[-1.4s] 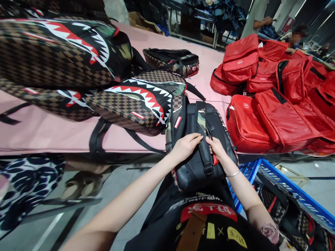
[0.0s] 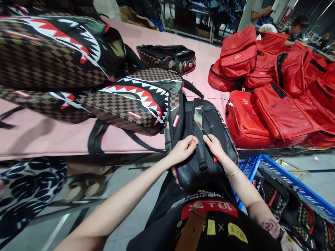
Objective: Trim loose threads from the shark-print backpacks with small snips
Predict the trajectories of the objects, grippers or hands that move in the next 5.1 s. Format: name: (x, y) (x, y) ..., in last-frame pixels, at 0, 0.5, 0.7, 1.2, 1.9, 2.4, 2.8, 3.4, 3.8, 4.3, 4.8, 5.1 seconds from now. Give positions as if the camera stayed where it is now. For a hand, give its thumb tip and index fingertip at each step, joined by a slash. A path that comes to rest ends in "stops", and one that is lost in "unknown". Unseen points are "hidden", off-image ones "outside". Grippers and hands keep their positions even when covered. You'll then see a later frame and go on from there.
checkered shark-print backpack: (199, 141) (200, 141) (200, 141) (203, 141) (199, 144) (200, 147) (195, 147) (191, 151) (192, 150) (202, 148) (200, 147) (198, 147)
small thread snips: (205, 134) (209, 143) (212, 139) (243, 149) (222, 124) (227, 126) (217, 161) (212, 158) (220, 165) (239, 153) (234, 113) (229, 110)
left hand: (196, 144)/(198, 146) (196, 144)/(197, 145) (198, 154)/(197, 156) (175, 138)/(171, 133) (185, 160)/(177, 165) (171, 140)/(173, 136) unknown
right hand: (204, 136)/(205, 141) (208, 144)/(207, 144) (214, 141)/(213, 140) (243, 149)/(243, 147) (221, 124)/(223, 124) (222, 127)/(224, 129) (219, 155)/(221, 141) (212, 154)/(212, 142) (219, 161)/(216, 158) (237, 152)/(233, 155) (234, 118)/(233, 112) (231, 113)/(234, 114)

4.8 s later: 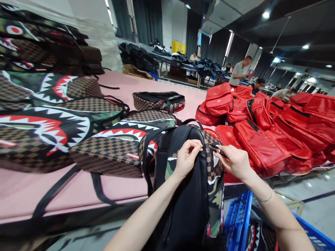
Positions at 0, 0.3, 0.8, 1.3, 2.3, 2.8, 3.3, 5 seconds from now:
checkered shark-print backpack: (188, 185) (187, 186) (187, 188) (186, 188) (187, 188) (186, 188) (188, 189) (208, 154)
small thread snips: (218, 150) (213, 147) (208, 145) (207, 145) (208, 147) (212, 148) (211, 148) (270, 155)
left hand: (200, 146)/(198, 150) (200, 147)/(199, 151) (201, 148)/(199, 151) (200, 148)/(199, 152) (200, 148)/(199, 152) (200, 149)/(201, 153) (201, 146)/(202, 148) (196, 161)/(189, 168)
right hand: (217, 154)/(217, 149) (214, 151)/(218, 150) (213, 147)/(216, 147) (213, 146)/(214, 145) (211, 147)/(213, 146) (212, 148)/(216, 146) (213, 150)/(217, 147) (271, 161)/(267, 154)

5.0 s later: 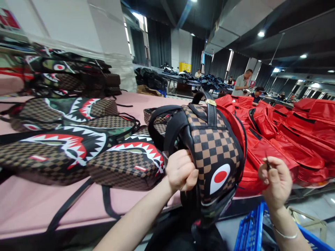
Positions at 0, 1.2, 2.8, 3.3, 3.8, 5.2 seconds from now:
checkered shark-print backpack: (207, 164) (218, 166) (187, 165) (192, 168) (188, 165) (200, 167)
small thread snips: (268, 163) (233, 156) hidden (237, 129) (229, 166) (225, 132)
left hand: (195, 171)/(189, 178) (215, 146)/(212, 147) (178, 139)/(177, 133) (198, 132)/(200, 121) unknown
right hand: (269, 169)/(265, 162) (231, 158)/(232, 155) unknown

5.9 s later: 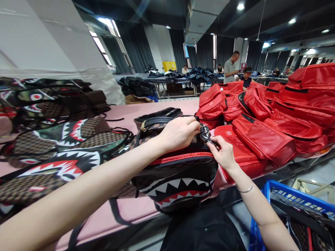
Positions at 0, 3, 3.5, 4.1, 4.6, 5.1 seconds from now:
checkered shark-print backpack: (175, 166) (194, 173) stops
small thread snips: (212, 142) hidden (233, 220) (233, 219) (232, 218) (236, 219)
left hand: (199, 130)/(197, 132) (233, 207)/(233, 210) (229, 205)/(230, 211) (233, 209)/(235, 210) (232, 206)/(230, 209) (228, 206)/(232, 206)

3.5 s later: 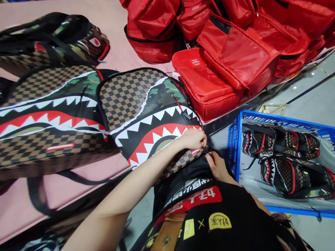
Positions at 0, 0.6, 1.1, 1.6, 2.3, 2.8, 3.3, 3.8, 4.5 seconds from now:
small thread snips: (207, 152) (208, 152) (206, 150) (210, 151) (207, 152) (201, 160) (197, 162) (193, 160) (212, 146)
left hand: (202, 143)/(204, 147) (206, 145)/(208, 145) (205, 143)/(204, 145) (200, 145)/(205, 143) (203, 143)/(203, 145) (183, 157)/(185, 159) (187, 156)/(186, 163) (186, 157)/(186, 162) (195, 173)/(202, 171)
right hand: (208, 157)/(206, 158) (207, 156)/(206, 158) (206, 155)/(205, 156) (211, 155)/(209, 158) (209, 157)/(208, 155) (206, 162)/(203, 169) (201, 162)/(198, 171) (197, 159)/(194, 165) (214, 148)/(211, 144)

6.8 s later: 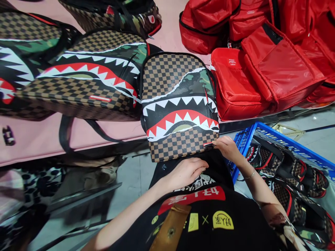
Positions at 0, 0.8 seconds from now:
small thread snips: (210, 144) (224, 139)
right hand: (216, 147)/(212, 145) (226, 143)/(224, 139)

